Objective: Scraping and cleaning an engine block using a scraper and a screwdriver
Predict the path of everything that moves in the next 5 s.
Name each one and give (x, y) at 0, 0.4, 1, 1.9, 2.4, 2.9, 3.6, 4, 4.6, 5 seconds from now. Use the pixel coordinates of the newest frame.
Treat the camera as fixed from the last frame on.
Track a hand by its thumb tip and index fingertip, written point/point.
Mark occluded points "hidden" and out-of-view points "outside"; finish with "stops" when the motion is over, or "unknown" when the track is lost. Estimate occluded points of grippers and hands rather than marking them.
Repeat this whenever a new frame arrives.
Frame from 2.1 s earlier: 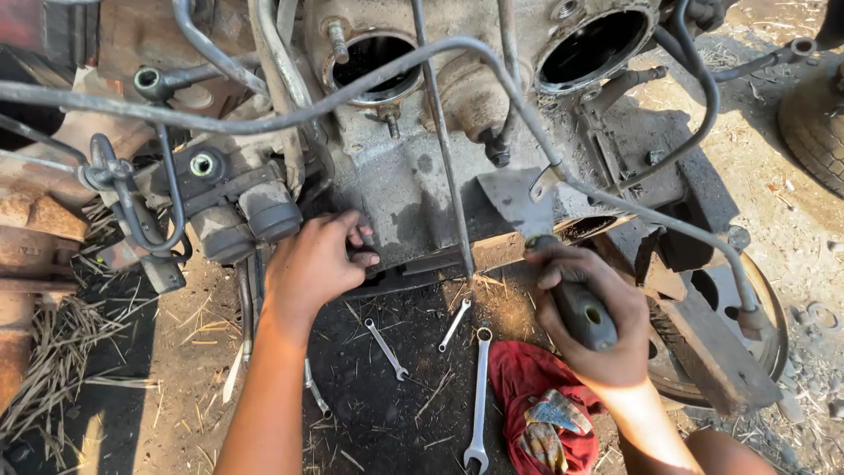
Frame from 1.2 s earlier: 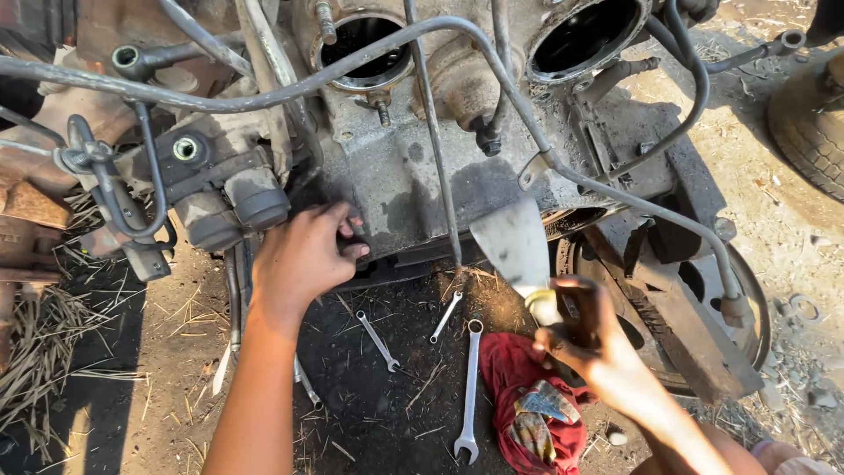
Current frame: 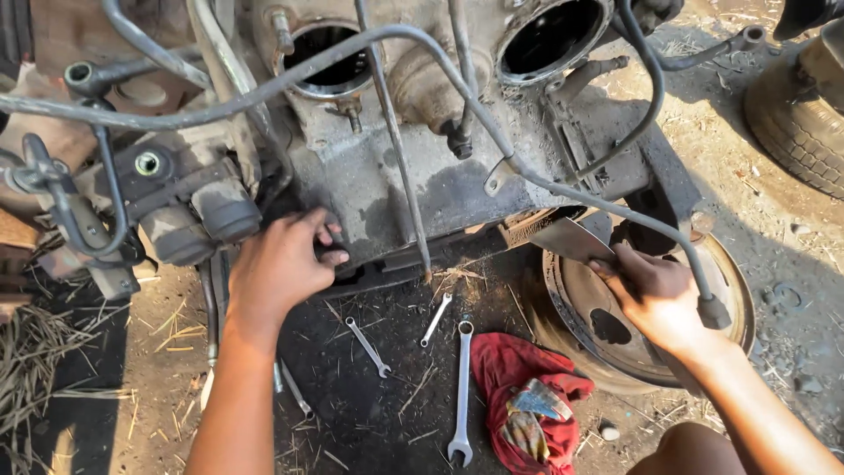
wide-blade metal scraper with dark handle: (596, 255) (578, 256) (583, 253) (590, 258) (561, 245) (561, 238) (587, 271) (493, 256) (525, 269) (563, 237)
right hand: (601, 270)/(613, 270) (576, 271)/(590, 274) (584, 266)/(609, 274) (588, 271)/(612, 281) (558, 262)/(578, 252) (555, 249)/(582, 242) (576, 281)/(608, 281) (489, 271)/(517, 272) (519, 280)/(548, 276) (550, 251)/(584, 251)

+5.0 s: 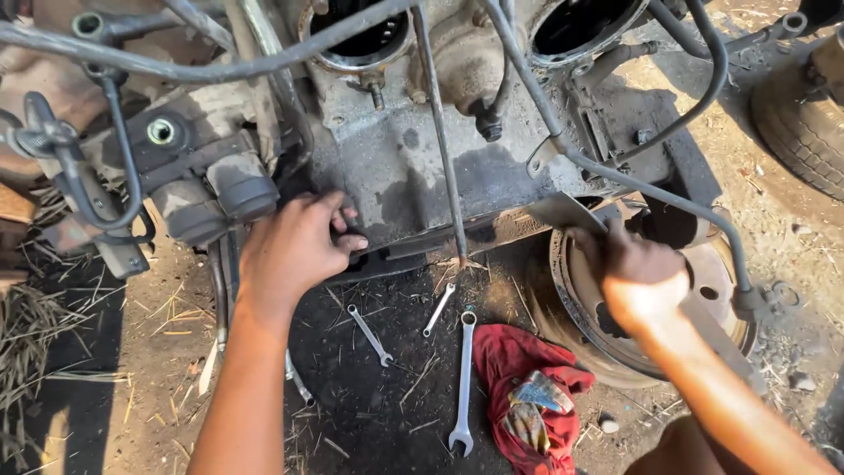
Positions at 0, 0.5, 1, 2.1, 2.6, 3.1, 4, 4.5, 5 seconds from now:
wide-blade metal scraper with dark handle: (588, 226) (583, 228) (595, 239) (520, 347) hidden hidden (640, 260) (706, 240) (717, 214)
right hand: (574, 240)/(609, 241) (582, 246)/(606, 245) (586, 257)/(609, 265) (523, 378)/(533, 366) unknown

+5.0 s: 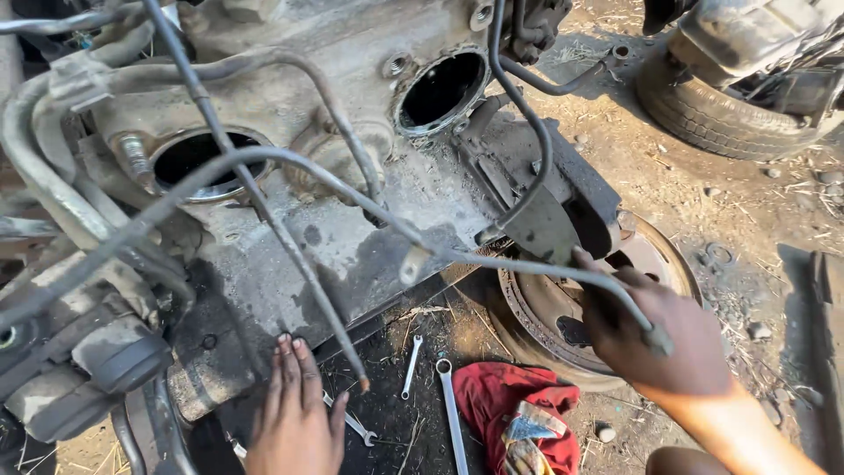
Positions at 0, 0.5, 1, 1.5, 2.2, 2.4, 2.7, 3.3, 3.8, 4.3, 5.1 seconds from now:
wide-blade metal scraper with dark handle: (564, 256) (531, 258) (517, 261) (527, 273) (524, 264) (506, 237) (520, 260) (497, 232) (507, 226) (496, 183) (496, 192)
left hand: (339, 396)/(299, 348) (335, 403)/(295, 347) (328, 406)/(287, 347) (323, 404)/(286, 347) (318, 408)/(292, 342) (326, 412)/(292, 344) (331, 406)/(298, 345) (331, 409)/(292, 345) (333, 411)/(293, 341) (333, 415)/(302, 345) (332, 421)/(298, 350)
right hand: (591, 293)/(577, 254) (547, 296)/(541, 253) (525, 290)/(527, 269) (534, 306)/(535, 288) (533, 304)/(533, 261) (511, 276)/(510, 240) (524, 291)/(521, 265) (513, 268)/(514, 249) (510, 256)/(516, 244) (520, 229)/(525, 224) (514, 242)/(524, 237)

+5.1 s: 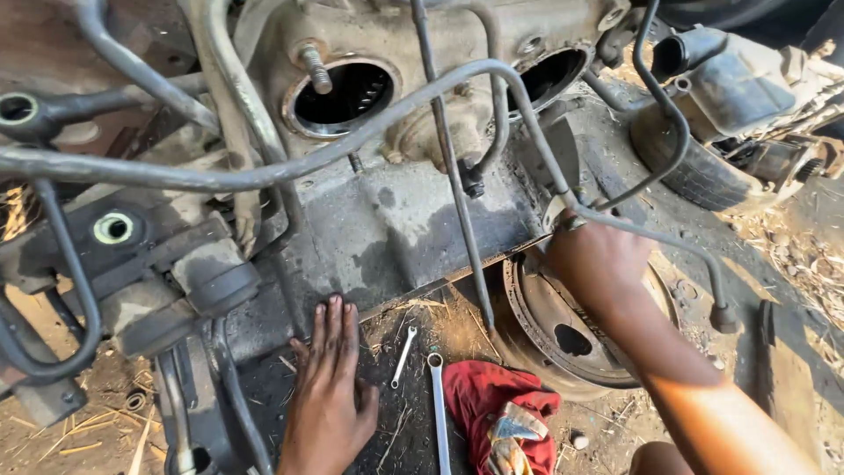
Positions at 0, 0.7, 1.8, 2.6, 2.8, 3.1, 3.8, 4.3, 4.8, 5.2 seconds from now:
wide-blade metal scraper with dark handle: (562, 191) (569, 216) (553, 192) (580, 234) (580, 259) (571, 253) (579, 253) (586, 271) (600, 269) (592, 271)
right hand: (573, 239)/(578, 237) (563, 249)/(576, 241) (561, 225)/(557, 191) (580, 267)/(583, 249) (576, 286)/(594, 258) (568, 278)/(577, 259) (578, 286)/(598, 258) (596, 309)/(599, 276) (597, 296)/(614, 268) (586, 300)/(608, 267)

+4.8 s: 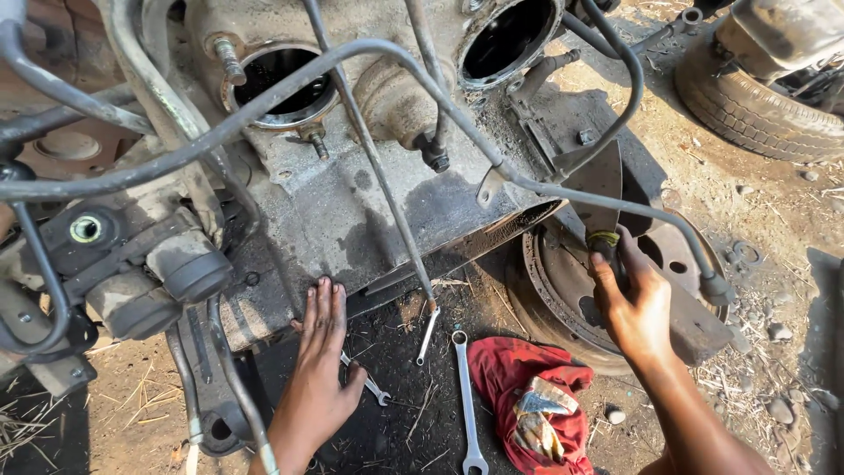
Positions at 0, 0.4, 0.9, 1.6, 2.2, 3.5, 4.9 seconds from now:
wide-blade metal scraper with dark handle: (601, 235) (591, 237) (599, 233) (597, 243) (585, 242) (587, 218) (578, 210)
right hand: (596, 264)/(619, 232) (584, 269)/(610, 232) (593, 264)/(612, 225) (597, 275)/(611, 233) (582, 272)/(599, 233) (583, 236)/(603, 225) (573, 222)/(589, 210)

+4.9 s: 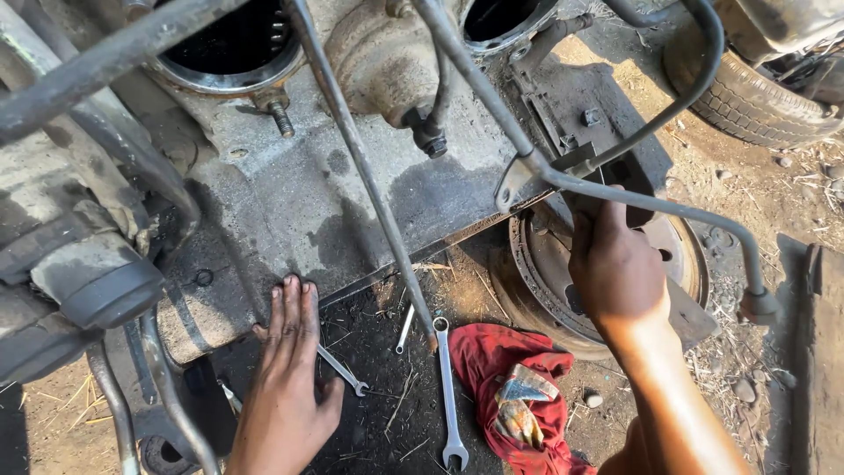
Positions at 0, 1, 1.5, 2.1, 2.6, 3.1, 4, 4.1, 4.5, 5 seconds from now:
wide-blade metal scraper with dark handle: (589, 206) (591, 205) (602, 229) (588, 210) (593, 229) (562, 251) (489, 282) (458, 308) (451, 288) (439, 245)
left hand: (329, 386)/(304, 290) (328, 383)/(298, 292) (331, 381)/(298, 288) (332, 381)/(300, 290) (334, 382)/(303, 285) (332, 377)/(304, 283) (324, 379)/(300, 286) (322, 380)/(297, 287) (325, 378)/(289, 289) (324, 406)/(319, 335)
right hand: (583, 220)/(602, 206) (583, 226)/(608, 204) (571, 228)/(586, 224) (580, 229)/(613, 205) (571, 222)/(579, 227) (548, 245)/(537, 212) (465, 297)/(468, 267) (444, 319)/(439, 287) (429, 291)/(451, 244) (419, 274)/(449, 234)

